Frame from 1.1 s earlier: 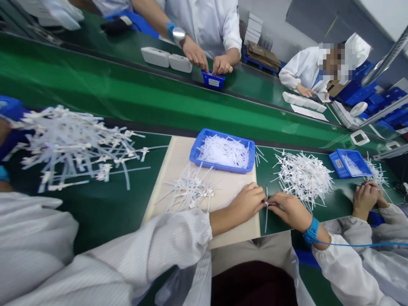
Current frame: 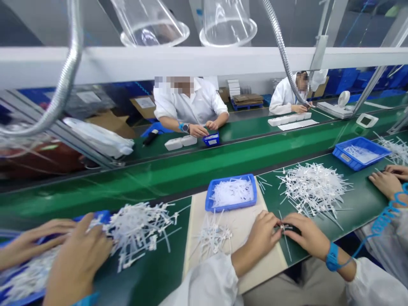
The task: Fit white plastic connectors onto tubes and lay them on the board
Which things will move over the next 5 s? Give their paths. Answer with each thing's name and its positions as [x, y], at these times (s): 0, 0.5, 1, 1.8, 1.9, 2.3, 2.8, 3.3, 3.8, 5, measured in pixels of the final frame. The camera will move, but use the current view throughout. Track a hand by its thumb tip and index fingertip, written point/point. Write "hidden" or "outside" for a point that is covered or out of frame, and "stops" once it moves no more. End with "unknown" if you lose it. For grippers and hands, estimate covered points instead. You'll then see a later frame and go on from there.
white cross connector with tubes: [282, 229] [282, 225] [285, 230] [282, 223] [284, 225] [286, 229] [288, 231] [298, 219] [217, 238] hidden
left hand: [281, 230]/[281, 229] [279, 226]/[281, 225] [282, 231]/[284, 230] [279, 223]/[279, 227] [280, 224]/[280, 228] [282, 228]/[284, 230] [286, 229]/[287, 233] [305, 270]/[305, 263] unknown
right hand: [286, 229]/[281, 224] [289, 226]/[287, 215] [287, 229]/[284, 228] [286, 229]/[283, 216] [286, 230]/[281, 217] [288, 231]/[281, 224] [289, 234]/[282, 230] [302, 218]/[296, 215] [224, 239]/[211, 238] [244, 225]/[242, 227]

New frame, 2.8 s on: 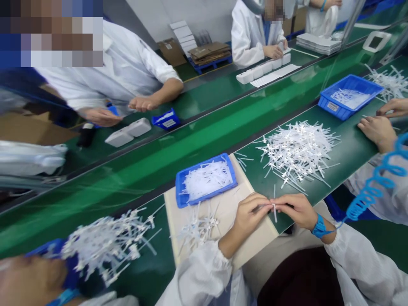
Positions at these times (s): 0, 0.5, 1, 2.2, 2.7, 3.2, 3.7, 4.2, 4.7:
white cross connector with tubes: [274, 206] [284, 191] [189, 241] hidden hidden hidden hidden hidden hidden
white cross connector with tubes: hidden hidden hidden hidden hidden hidden hidden [264, 159] [267, 212]
left hand: [272, 205]/[273, 207] [293, 242]/[293, 234] unknown
right hand: [276, 208]/[268, 205] [287, 189]/[281, 188] [199, 239]/[182, 243] [229, 207]/[227, 210] [267, 177]/[257, 182] [272, 149]/[265, 150] [269, 146]/[266, 147] [266, 161]/[265, 158] [276, 209]/[268, 213]

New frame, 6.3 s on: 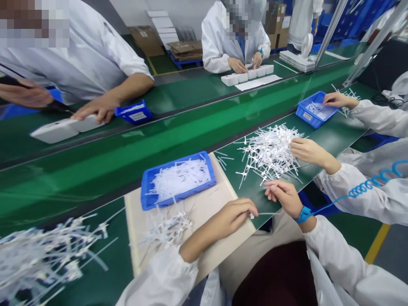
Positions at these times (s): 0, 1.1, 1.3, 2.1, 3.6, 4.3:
white cross connector with tubes: [252, 216] [254, 204] stops
left hand: [250, 210]/[257, 219] [251, 207]/[252, 207] stops
right hand: [269, 187]/[263, 186] [259, 201]/[257, 202] [257, 201]/[255, 204] [257, 202]/[254, 205] [256, 205]/[253, 199] [256, 202]/[254, 206]

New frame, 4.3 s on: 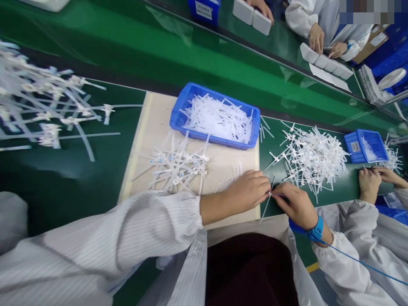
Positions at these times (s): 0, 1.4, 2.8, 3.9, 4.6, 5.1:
white cross connector with tubes: [270, 194] [269, 193] [274, 200] stops
left hand: [270, 196]/[264, 196] [269, 192]/[263, 196] [272, 198]/[272, 201] [274, 198]/[272, 198] [276, 200]/[271, 199] [277, 202]/[272, 200]
right hand: [275, 196]/[272, 198] [272, 194]/[273, 202] [277, 201]/[272, 196] [277, 200]/[275, 190] [278, 201]/[276, 188] [276, 202]/[272, 194]

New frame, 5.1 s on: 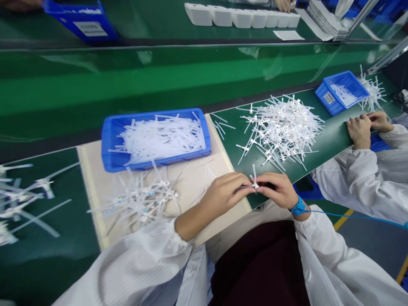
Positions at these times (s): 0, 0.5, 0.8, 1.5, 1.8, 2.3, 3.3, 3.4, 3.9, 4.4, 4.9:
white cross connector with tubes: [256, 185] [255, 184] [255, 183] [256, 184] [255, 182] [257, 185] [276, 169] [265, 169] [156, 172] [125, 175] [129, 177]
left hand: [255, 190]/[252, 189] [252, 186]/[253, 188] [252, 185]/[252, 189] [254, 185]/[253, 185] [253, 183]/[255, 183] [256, 189]/[257, 189] [265, 208]/[265, 199] [268, 217]/[263, 211] [262, 209]/[256, 211] unknown
right hand: [256, 190]/[250, 183] [257, 188]/[251, 176] [260, 186]/[248, 180] [257, 187]/[251, 181] [258, 189]/[254, 180] [261, 190]/[254, 184] [274, 171]/[275, 165] [264, 172]/[265, 167] [153, 176]/[153, 170] [131, 173]/[134, 180] [191, 163]/[191, 166]

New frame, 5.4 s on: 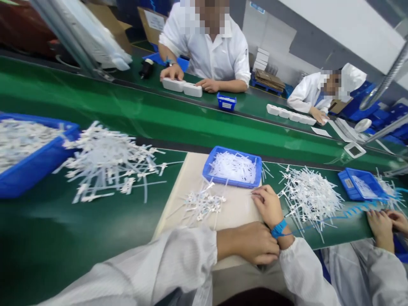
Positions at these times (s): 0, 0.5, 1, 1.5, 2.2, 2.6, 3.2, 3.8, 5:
white cross connector with tubes: hidden hidden hidden [294, 187] [293, 192] [279, 214] [275, 223] [274, 227] [272, 227]
left hand: [274, 261]/[269, 260] [273, 260]/[269, 260] [275, 260]/[271, 261] [276, 259]/[270, 261] [278, 257]/[274, 261] [277, 231]/[268, 235] [271, 226]/[271, 228] stops
right hand: [254, 196]/[251, 195] [252, 196]/[249, 196] [292, 187]/[291, 188] [294, 184]/[294, 188] [299, 189]/[296, 192] [289, 222]/[288, 227] [295, 227]/[291, 226] [283, 223]/[281, 225] [277, 227]/[279, 229]

